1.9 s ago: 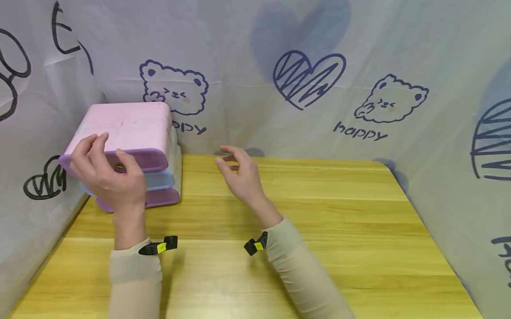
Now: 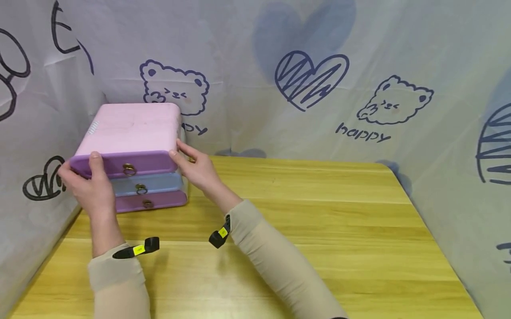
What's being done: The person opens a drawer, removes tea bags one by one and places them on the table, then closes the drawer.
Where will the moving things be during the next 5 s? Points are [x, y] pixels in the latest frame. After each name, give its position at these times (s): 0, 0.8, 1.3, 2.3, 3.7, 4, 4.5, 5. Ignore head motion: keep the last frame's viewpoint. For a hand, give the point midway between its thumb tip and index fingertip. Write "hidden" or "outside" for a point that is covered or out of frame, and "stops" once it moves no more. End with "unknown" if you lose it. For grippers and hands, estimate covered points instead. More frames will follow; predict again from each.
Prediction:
pink three-drawer storage box: [133, 151] [173, 149] [204, 149] [248, 149] [257, 149] stops
purple drawer with ring pull: [125, 165] [167, 164] [199, 163] [248, 163] [258, 162] stops
left hand: [93, 155] [136, 150] [169, 148] [208, 155] [219, 156] [212, 153] [240, 163] [259, 171]
right hand: [177, 145] [213, 149] [242, 150] [287, 152] [296, 151] stops

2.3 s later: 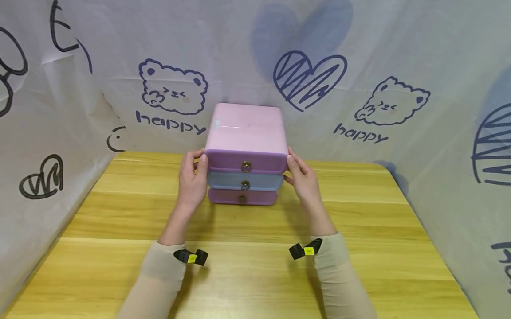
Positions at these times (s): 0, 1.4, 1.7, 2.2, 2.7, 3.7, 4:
purple drawer with ring pull: [246, 163] [256, 162] stops
left hand: [207, 154] [217, 155] [210, 153] [238, 162] [257, 171] [258, 166] [257, 166]

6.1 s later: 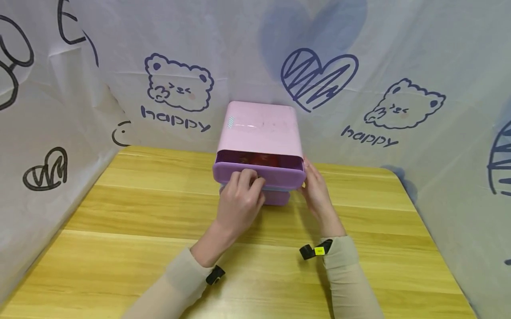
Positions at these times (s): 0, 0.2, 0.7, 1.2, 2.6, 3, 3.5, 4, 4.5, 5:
purple drawer with ring pull: [259, 172] [258, 174] [259, 180] [259, 185] stops
red and black tea bag: [266, 160] [266, 160] [266, 160] [266, 160] [266, 160] [266, 160] [266, 160] [266, 160] [266, 160] [270, 188]
left hand: [257, 182] [255, 186] [256, 197] [256, 207] [260, 211] [250, 193] [254, 163] [262, 176] [261, 185] [260, 189]

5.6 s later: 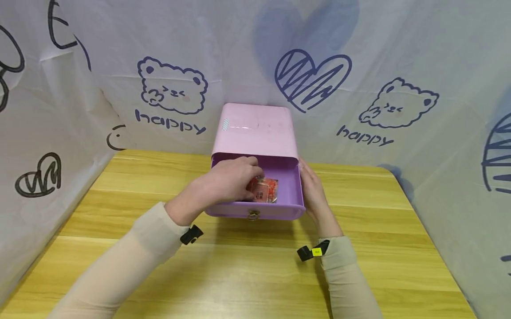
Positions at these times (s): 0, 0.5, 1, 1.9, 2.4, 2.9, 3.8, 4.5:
red and black tea bag: [263, 191] [263, 189] [263, 189] [262, 189] [258, 187] [255, 183] [246, 172] [226, 161]
left hand: [255, 190] [257, 188] [259, 186] [259, 184] [256, 180] [253, 175] [238, 162] [216, 152]

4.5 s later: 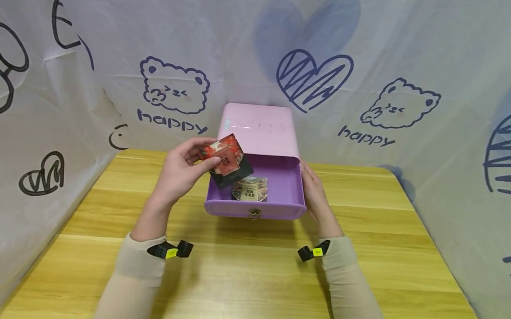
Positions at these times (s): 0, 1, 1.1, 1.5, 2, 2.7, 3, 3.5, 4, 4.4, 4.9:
red and black tea bag: [228, 160] [192, 155] [190, 156] [184, 157] [180, 157] [182, 157] [181, 160] [179, 167] stops
left hand: [218, 152] [184, 147] [182, 148] [177, 150] [178, 149] [182, 147] [183, 151] [182, 158] [178, 160] stops

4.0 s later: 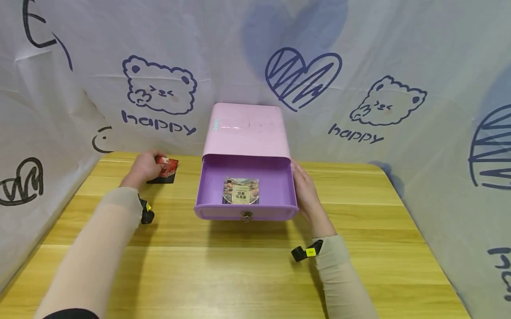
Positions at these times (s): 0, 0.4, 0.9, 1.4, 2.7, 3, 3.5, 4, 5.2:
left hand: [167, 162] [165, 163] [165, 165] [165, 164] [173, 135] [178, 137] [199, 141] [232, 160] [250, 198]

